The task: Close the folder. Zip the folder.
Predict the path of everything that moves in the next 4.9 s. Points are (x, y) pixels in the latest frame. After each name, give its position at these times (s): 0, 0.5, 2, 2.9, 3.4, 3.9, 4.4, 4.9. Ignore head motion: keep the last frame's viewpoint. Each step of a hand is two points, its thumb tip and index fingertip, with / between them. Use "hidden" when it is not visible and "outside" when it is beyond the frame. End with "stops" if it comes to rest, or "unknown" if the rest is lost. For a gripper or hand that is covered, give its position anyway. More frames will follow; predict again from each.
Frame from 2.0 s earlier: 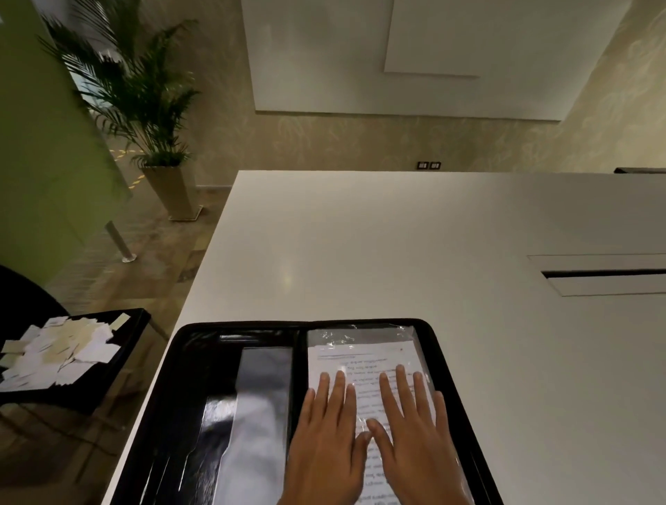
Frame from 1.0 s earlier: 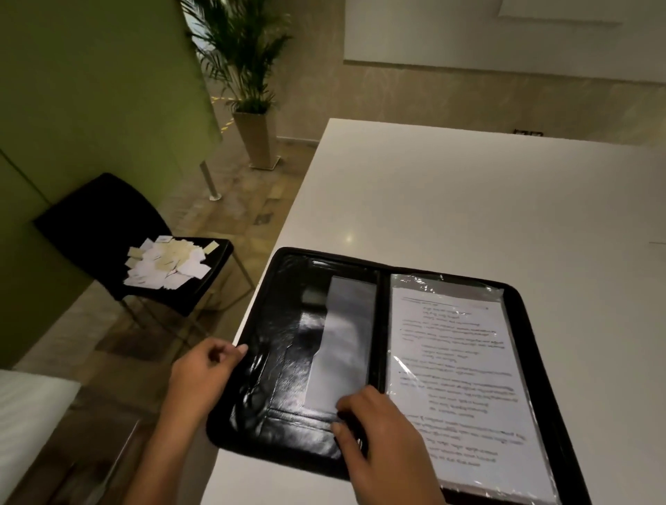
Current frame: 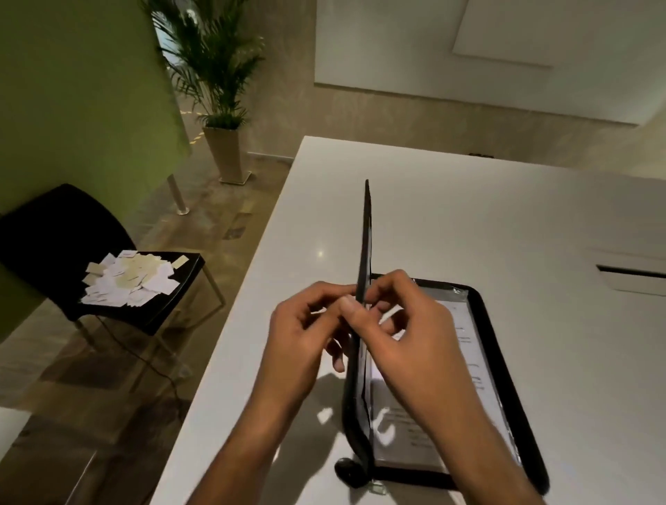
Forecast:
black zip portfolio folder with blue stripe: (406, 364) (463, 356) (438, 370) (459, 396) (462, 404) (461, 403) (456, 395) (452, 387)
left hand: (347, 299)/(360, 294) (511, 355)/(509, 320) (502, 414)/(503, 392) (364, 492)/(366, 473) (369, 492)/(364, 467) (366, 488)/(356, 476) (359, 480)/(352, 481) outside/(443, 459)
right hand: (346, 298)/(365, 306) (515, 334)/(523, 348) (526, 401)/(531, 404) (377, 504)/(390, 486) (383, 496)/(389, 487) (393, 494)/(400, 482) outside outside/(496, 504)

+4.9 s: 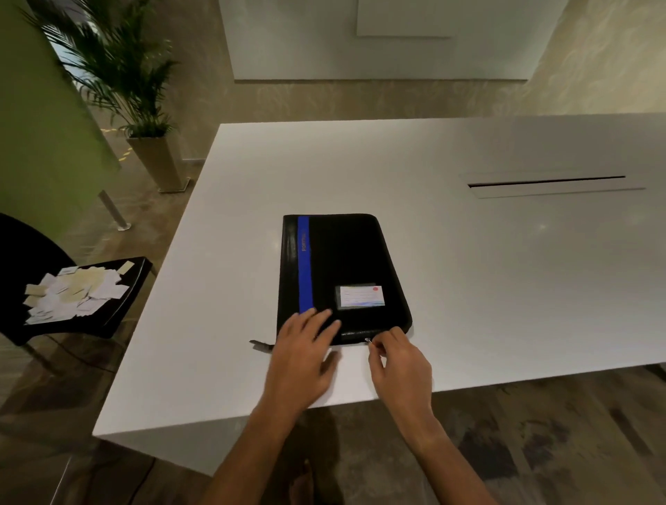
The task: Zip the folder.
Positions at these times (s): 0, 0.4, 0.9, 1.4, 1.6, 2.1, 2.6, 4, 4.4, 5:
black zip portfolio folder with blue stripe: (339, 275) (340, 273) (338, 271) (337, 270) (340, 271) (341, 273) (341, 275) (350, 297) (350, 299) (358, 302)
left hand: (336, 355)/(335, 322) (369, 338)/(368, 314) (368, 334)/(368, 312) (365, 314)/(367, 312) (368, 316)/(368, 315) (367, 343)/(370, 320) (409, 254)/(375, 231) (414, 305)/(409, 278) (437, 292)/(424, 258) (442, 307)/(436, 278)
right hand: (374, 347)/(377, 344) (381, 352)/(386, 347) (401, 335)/(402, 347) (412, 330)/(411, 343) (419, 317)/(418, 328) (410, 290)/(414, 300) (409, 306)/(414, 310) (433, 282)/(436, 285) (445, 296)/(445, 296) (465, 287)/(465, 285)

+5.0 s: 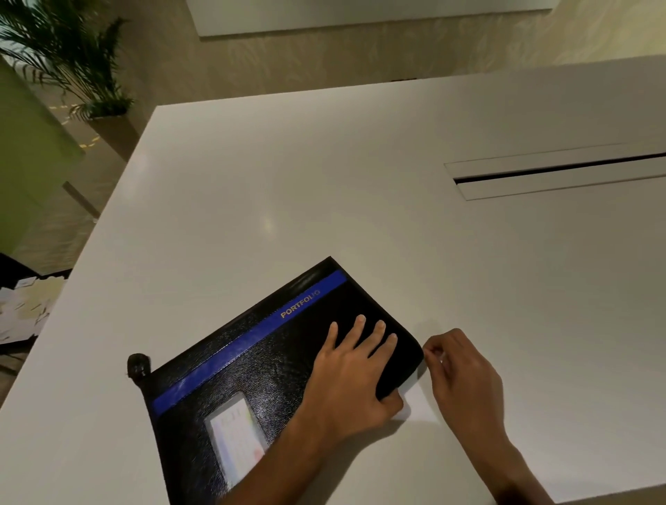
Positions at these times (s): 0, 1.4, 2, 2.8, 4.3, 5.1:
black zip portfolio folder with blue stripe: (279, 385) (286, 391) (288, 392) (290, 386) (244, 353) (181, 337)
left hand: (390, 395)/(390, 341) (364, 309)/(329, 279) (363, 309)/(329, 280) (359, 305)/(328, 278) (192, 297)/(176, 304) (106, 334)/(93, 348)
right hand: (430, 352)/(428, 355) (396, 311)/(400, 314) (371, 281)/(376, 283) (360, 265)/(363, 257) (327, 353)/(328, 372) (254, 294)/(257, 302)

